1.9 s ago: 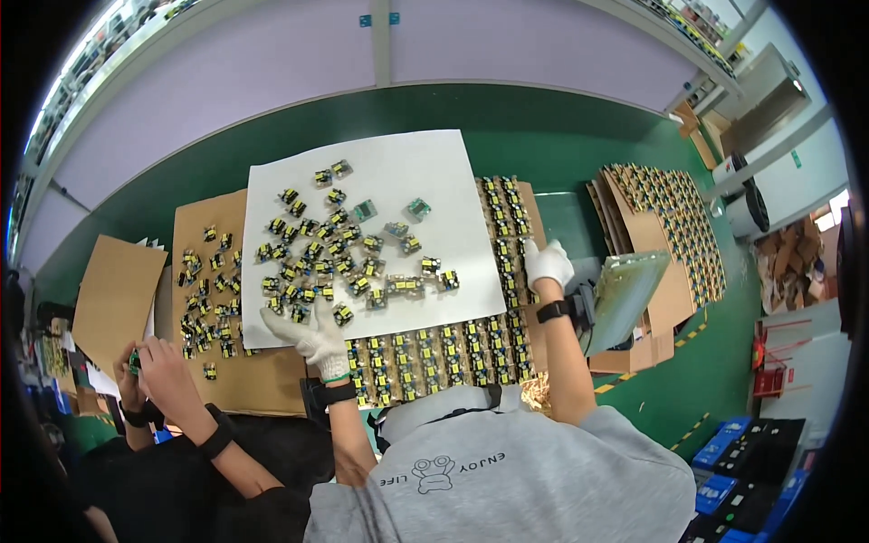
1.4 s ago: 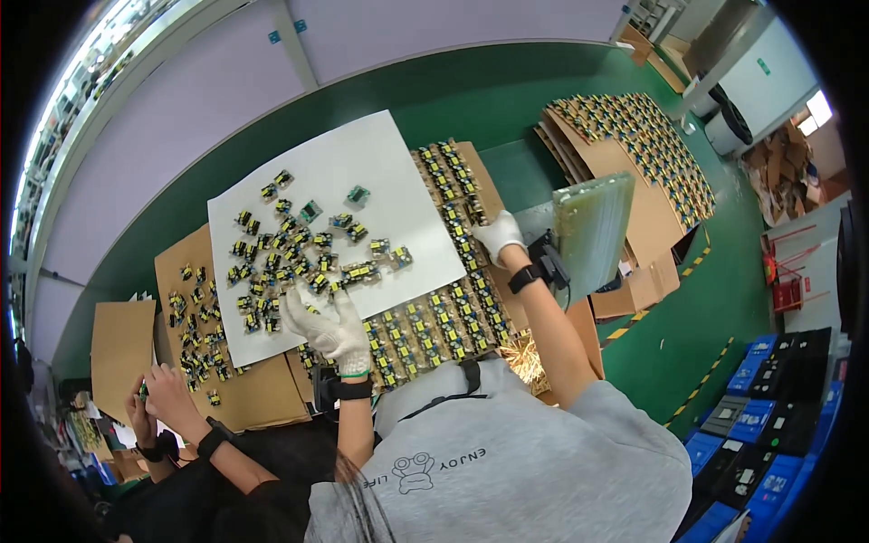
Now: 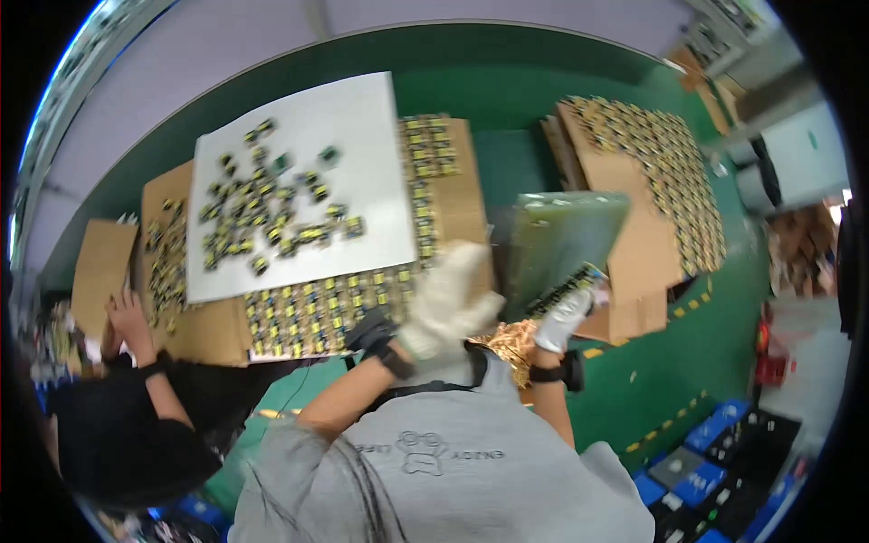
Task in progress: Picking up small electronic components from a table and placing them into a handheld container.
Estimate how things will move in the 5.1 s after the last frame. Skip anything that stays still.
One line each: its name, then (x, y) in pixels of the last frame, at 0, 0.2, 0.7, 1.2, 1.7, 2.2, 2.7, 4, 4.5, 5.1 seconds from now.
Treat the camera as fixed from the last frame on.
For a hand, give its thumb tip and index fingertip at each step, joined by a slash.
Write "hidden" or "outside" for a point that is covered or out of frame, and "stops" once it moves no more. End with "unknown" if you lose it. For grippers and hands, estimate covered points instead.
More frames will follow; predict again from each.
strip of yellow-and-black circuit boards: (565, 291) (552, 307) (570, 298) (574, 278) (567, 284) (372, 291) (279, 235) hidden hidden hidden
strip of yellow-and-black circuit boards: (424, 221) (424, 221) (424, 221) (424, 221) (424, 221) (424, 221) (424, 221) (424, 221) (451, 213) (574, 292)
left hand: (494, 302)/(480, 253) (537, 324)/(538, 292) (509, 307)/(510, 249) (489, 298)/(467, 235) (488, 292)/(468, 234) (401, 285)/(391, 270) (334, 251)/(319, 236) (254, 246)/(210, 254) (243, 249)/(214, 252) (237, 250)/(224, 238)
right hand: (576, 298)/(586, 285) (595, 303)/(593, 282) (555, 300)/(564, 293) (560, 281)/(567, 286) (572, 288)/(568, 285) (434, 241)/(416, 244) (333, 202)/(348, 208) (442, 184)/(469, 176) (451, 205)/(462, 211) (564, 298)/(574, 299)

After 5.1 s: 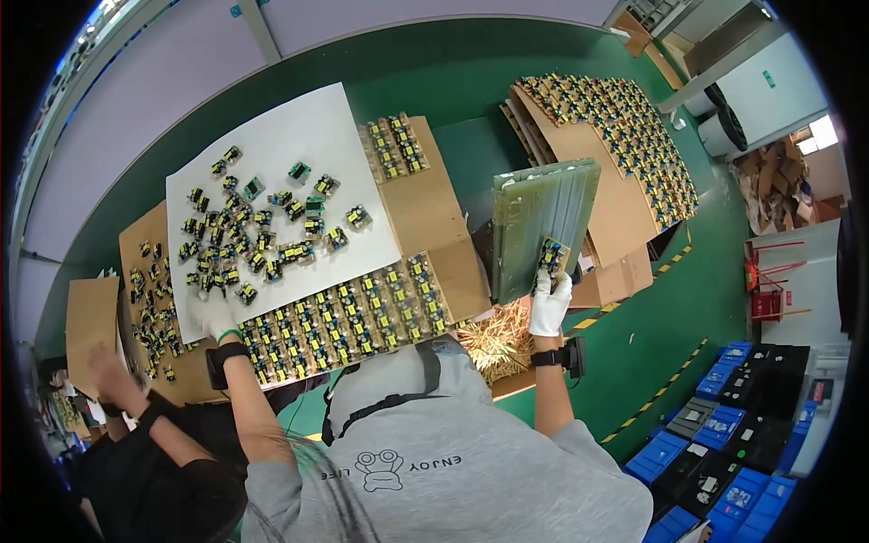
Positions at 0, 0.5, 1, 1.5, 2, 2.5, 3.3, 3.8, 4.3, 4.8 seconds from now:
strip of yellow-and-black circuit boards: (551, 262) (548, 254) (547, 241) (549, 232) (533, 259) (517, 298) (559, 250) (556, 246) (550, 276) (532, 295)
left hand: (217, 292)/(202, 283) (237, 279)/(212, 275) (402, 267)/(386, 243) (414, 274)/(402, 251) (503, 304)/(487, 269) (494, 298)/(495, 292) (454, 287)/(426, 243) (454, 288)/(429, 250) (449, 292)/(427, 258) (446, 298)/(424, 262)
right hand: (543, 269)/(553, 268) (548, 255)/(549, 259) (545, 244)/(549, 252) (550, 231)/(549, 238) (561, 250)/(544, 235) (520, 306)/(532, 282) (545, 260)/(552, 258) (552, 248)/(549, 236) (544, 278)/(545, 267) (533, 300)/(537, 289)

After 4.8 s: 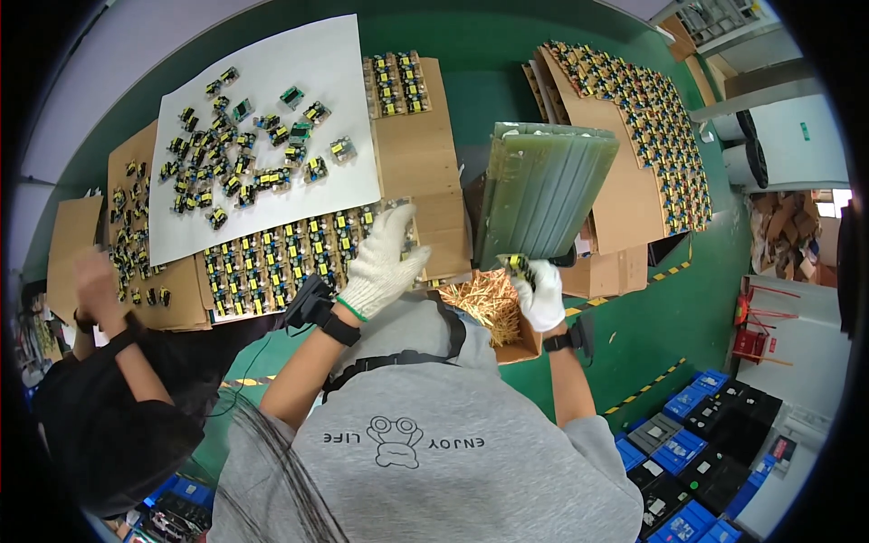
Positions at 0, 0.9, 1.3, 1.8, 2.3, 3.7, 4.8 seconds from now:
strip of yellow-and-black circuit boards: (519, 269) (542, 227) (539, 236) (373, 231) (254, 213) hidden hidden
left hand: (424, 251)/(408, 207) (434, 248)/(421, 207) (433, 251)/(424, 209) (375, 249)/(349, 217) (267, 246)/(242, 225) (175, 213)/(180, 222) (207, 245)/(185, 243)
right hand: (519, 274)/(526, 264) (542, 232)/(541, 236) (548, 238)/(540, 235) (386, 188)/(388, 186) (243, 187)/(261, 196) (217, 194)/(226, 188) (408, 228)/(429, 226)

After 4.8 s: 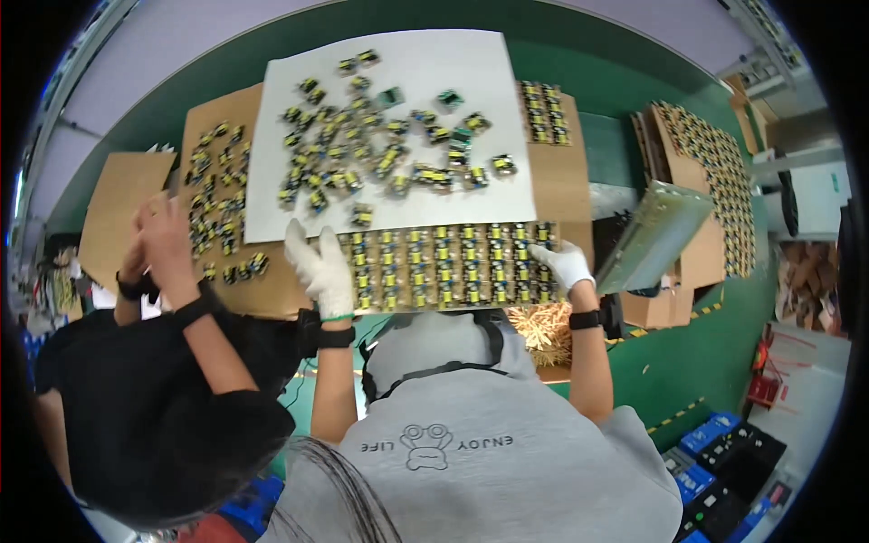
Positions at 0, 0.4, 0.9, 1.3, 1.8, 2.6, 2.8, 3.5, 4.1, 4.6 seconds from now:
strip of yellow-and-black circuit boards: (546, 262) (641, 280) (670, 261) (660, 267) (662, 258) (654, 279) (641, 290) (661, 256) (660, 255) (641, 264)
left hand: (331, 227)/(299, 220) (435, 230)/(401, 201) (516, 239)/(496, 206) (534, 244)/(517, 214) (544, 235)/(529, 206) (625, 301)/(623, 273) (606, 293)/(616, 277) (585, 255)/(571, 203) (589, 267)/(585, 222) (616, 287)/(604, 245)
right hand: (538, 248)/(549, 248) (647, 273)/(642, 266) (671, 261)/(661, 250) (650, 264)/(650, 265) (657, 258)/(652, 260) (658, 284)/(654, 271) (624, 297)/(641, 277) (647, 262)/(645, 262) (649, 259)/(643, 263) (634, 269)/(616, 265)

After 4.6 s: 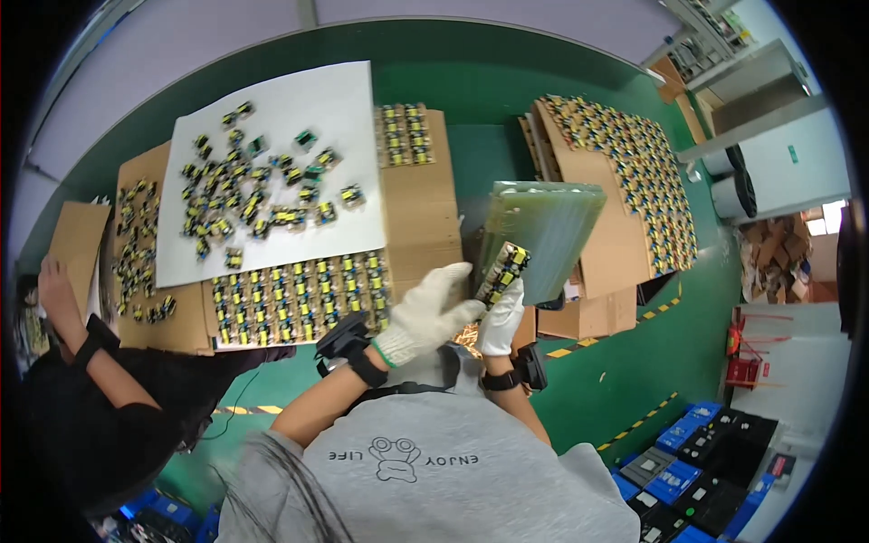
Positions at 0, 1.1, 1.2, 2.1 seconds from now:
strip of yellow-and-black circuit boards: (501, 276) (307, 219) (310, 211) (303, 223)
left hand: (473, 305)/(458, 261) (313, 243)/(293, 226) (313, 225)/(291, 210) (306, 249)/(287, 215)
right hand: (509, 281)/(491, 279) (314, 204)/(328, 193) (315, 184)/(324, 174) (301, 218)/(316, 225)

